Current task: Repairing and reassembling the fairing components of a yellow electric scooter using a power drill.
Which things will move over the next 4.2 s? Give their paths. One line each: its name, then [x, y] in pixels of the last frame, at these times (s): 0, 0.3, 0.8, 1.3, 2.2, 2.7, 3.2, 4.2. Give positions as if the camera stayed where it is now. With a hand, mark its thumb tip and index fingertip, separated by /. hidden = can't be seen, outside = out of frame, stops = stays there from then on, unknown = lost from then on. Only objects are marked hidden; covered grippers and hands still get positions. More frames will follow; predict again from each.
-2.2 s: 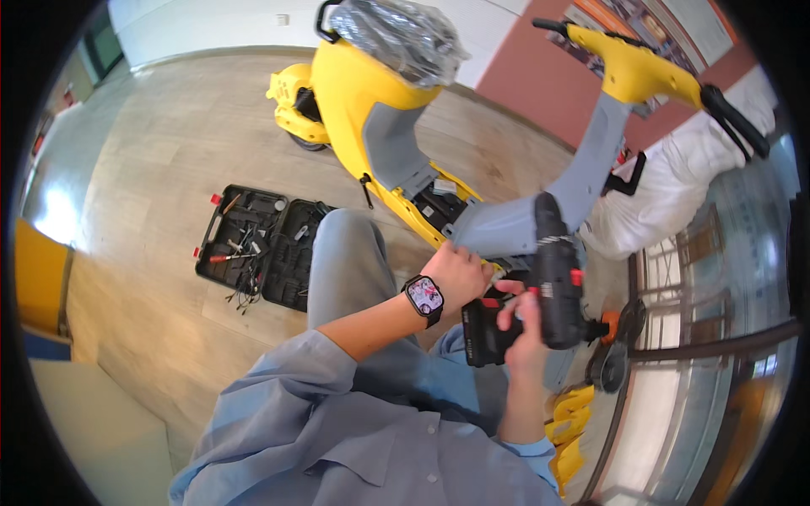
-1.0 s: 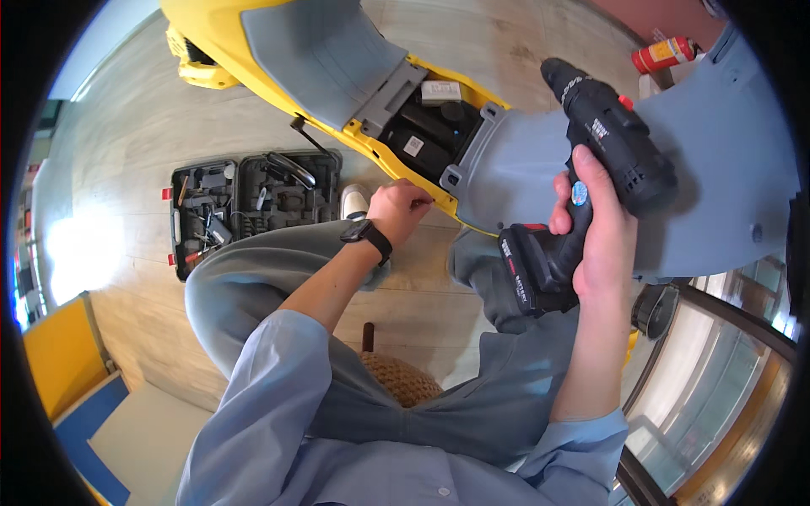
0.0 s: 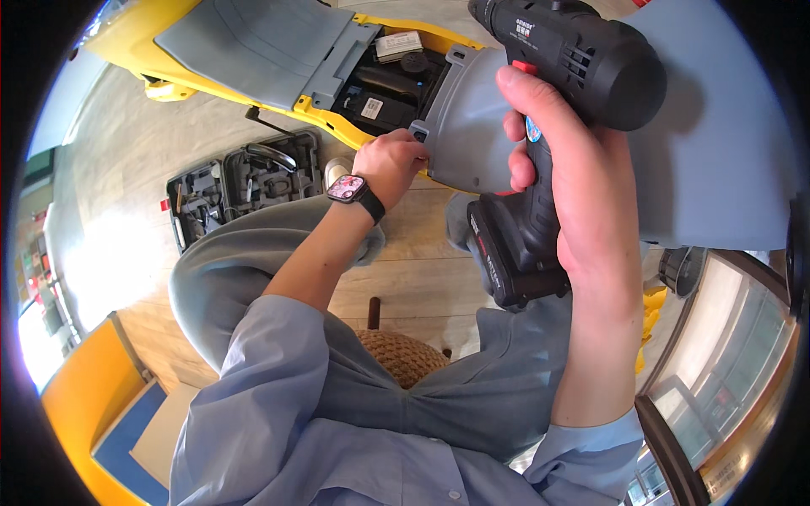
black cordless power drill: [554, 101] [561, 101] [552, 97] [519, 101] [489, 173] [491, 172] [487, 170] [480, 162]
left hand: [417, 162]/[425, 158] [414, 161]/[422, 158] [418, 161]/[419, 158] [415, 176]/[408, 158] [543, 244]/[481, 205] [543, 243]/[473, 212] [538, 238]/[470, 210] [541, 215]/[506, 202]
right hand: [484, 56]/[497, 61] [513, 79]/[507, 74] [484, 67]/[495, 62] [472, 100]/[474, 101] [495, 223]/[494, 203] [495, 224]/[495, 208] [500, 234]/[495, 212] [490, 201]/[481, 187]

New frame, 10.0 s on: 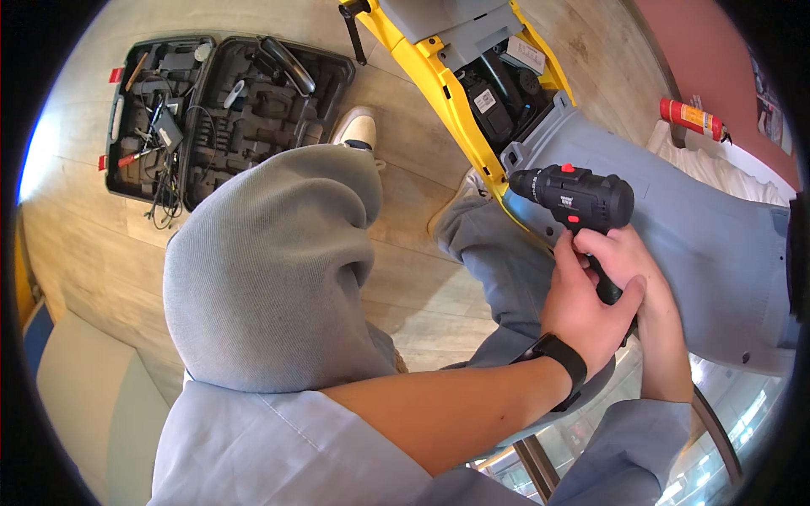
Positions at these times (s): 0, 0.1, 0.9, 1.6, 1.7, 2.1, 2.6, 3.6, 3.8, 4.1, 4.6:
black cordless power drill: [575, 205] [567, 197] [577, 205] [570, 207] [569, 207] [567, 205] [558, 201] [568, 200] [567, 200] [568, 201] [552, 214]
left hand: [628, 281]/[567, 235] [631, 272]/[569, 233] [630, 288]/[580, 251] [621, 290]/[571, 250] [621, 290]/[570, 251] [621, 288]/[569, 248] [622, 282]/[572, 246] [622, 284]/[576, 247] [621, 283]/[574, 247] [619, 284]/[574, 247] [609, 296]/[567, 262]

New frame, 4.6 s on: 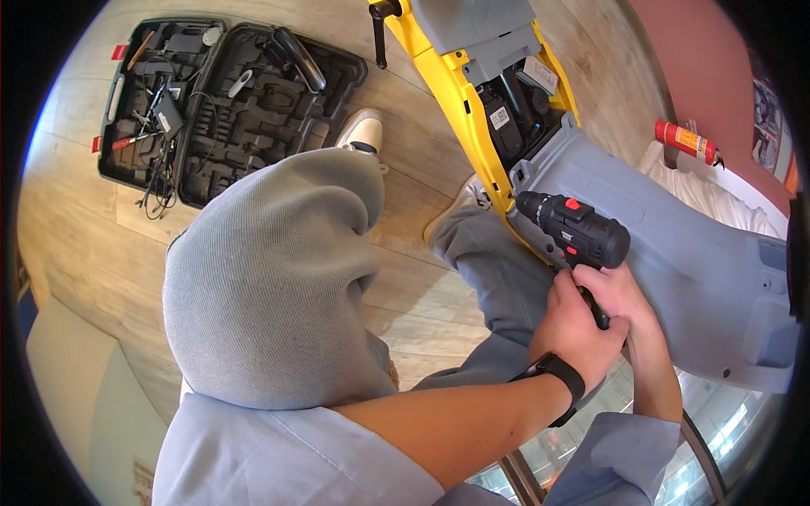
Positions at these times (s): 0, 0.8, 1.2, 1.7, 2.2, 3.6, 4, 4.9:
black cordless power drill: [576, 235] [595, 226] [591, 226] [595, 225] [600, 227] [660, 309] [657, 298] [659, 277]
left hand: [620, 317]/[585, 281] [622, 317]/[586, 274] [616, 317]/[577, 274] [620, 316]/[583, 276] [623, 318]/[587, 278] [496, 182]/[492, 172] [487, 172]/[480, 163] [478, 183]/[473, 168]
right hand: [585, 267]/[573, 251] [594, 261]/[577, 254] [585, 261]/[572, 253] [590, 262]/[578, 255] [592, 263]/[580, 254] [653, 317]/[652, 303] [657, 315]/[639, 299] [666, 296]/[648, 263]

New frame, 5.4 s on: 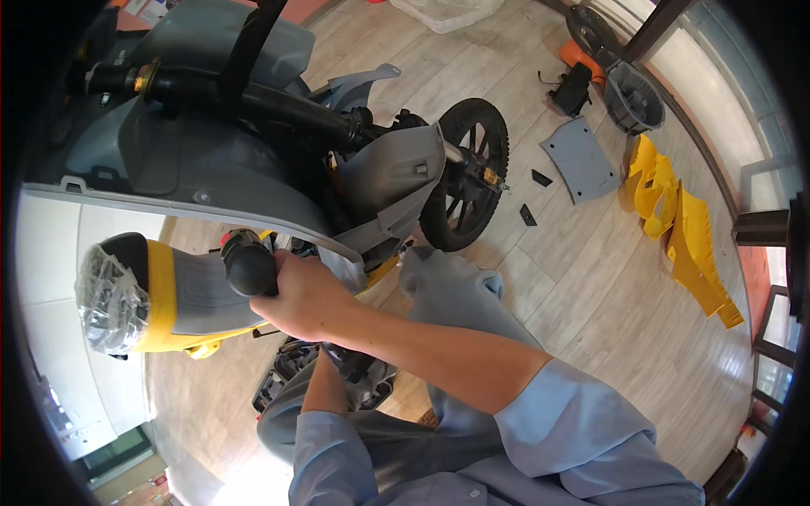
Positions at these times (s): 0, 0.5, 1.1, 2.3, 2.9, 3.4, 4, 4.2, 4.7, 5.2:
black cordless power drill: [263, 278] [263, 281] [252, 286] [284, 267] [332, 246] [359, 181] [319, 240] [305, 251] [295, 281] [290, 286]
small dark screw: hidden hidden hidden hidden hidden hidden hidden hidden [223, 456] [243, 399]
left hand: [346, 290]/[340, 290] [337, 293]/[330, 294] [338, 289]/[331, 290] [314, 312]/[307, 310] [358, 401]/[355, 397] [395, 380]/[391, 378] [384, 375]/[384, 374] [362, 376]/[361, 376] [227, 463]/[217, 456] [246, 409]/[239, 399]
right hand: [266, 296]/[279, 274] [262, 300]/[275, 278] [256, 305]/[271, 284] [268, 290]/[280, 283] [334, 256]/[337, 251] [373, 200]/[375, 185] [319, 257]/[339, 252] [301, 264]/[323, 259] [300, 287]/[300, 290] [290, 286]/[289, 292]

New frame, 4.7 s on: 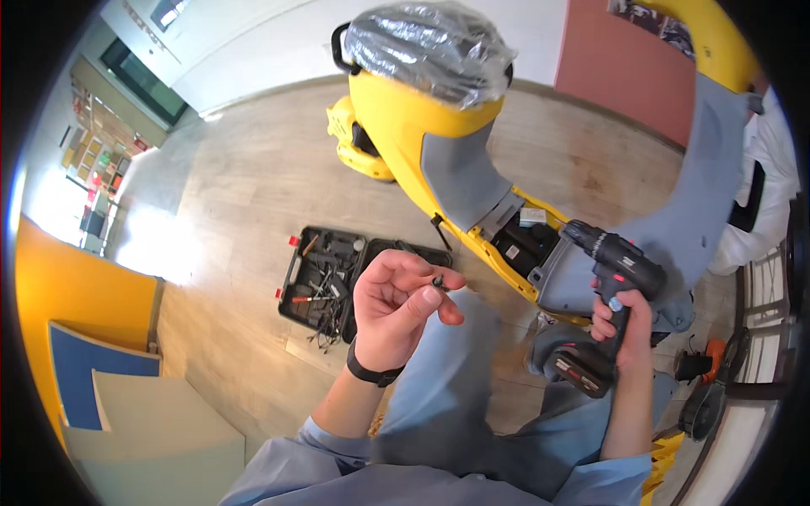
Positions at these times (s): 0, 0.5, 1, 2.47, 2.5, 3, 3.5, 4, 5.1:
black cordless power drill: [615, 283] [611, 281] [619, 285] [614, 285] [613, 285] [615, 285] [602, 285] [580, 294] [571, 292]
small dark screw: [438, 282] [509, 277] [519, 295] [529, 293] [528, 293] [530, 292] stops
left hand: [430, 291]/[417, 269] [499, 285]/[503, 272] [519, 297]/[519, 291] [527, 294]/[525, 291] [527, 294]/[525, 291] [529, 294]/[528, 292] [529, 295]/[526, 278] stops
right hand: [623, 293]/[597, 284] [618, 284]/[598, 278] [615, 287]/[605, 287] [605, 287]/[598, 293] [605, 287]/[598, 293] [606, 287]/[599, 291] [592, 291]/[587, 298] [572, 295]/[570, 306] [563, 297]/[562, 306]

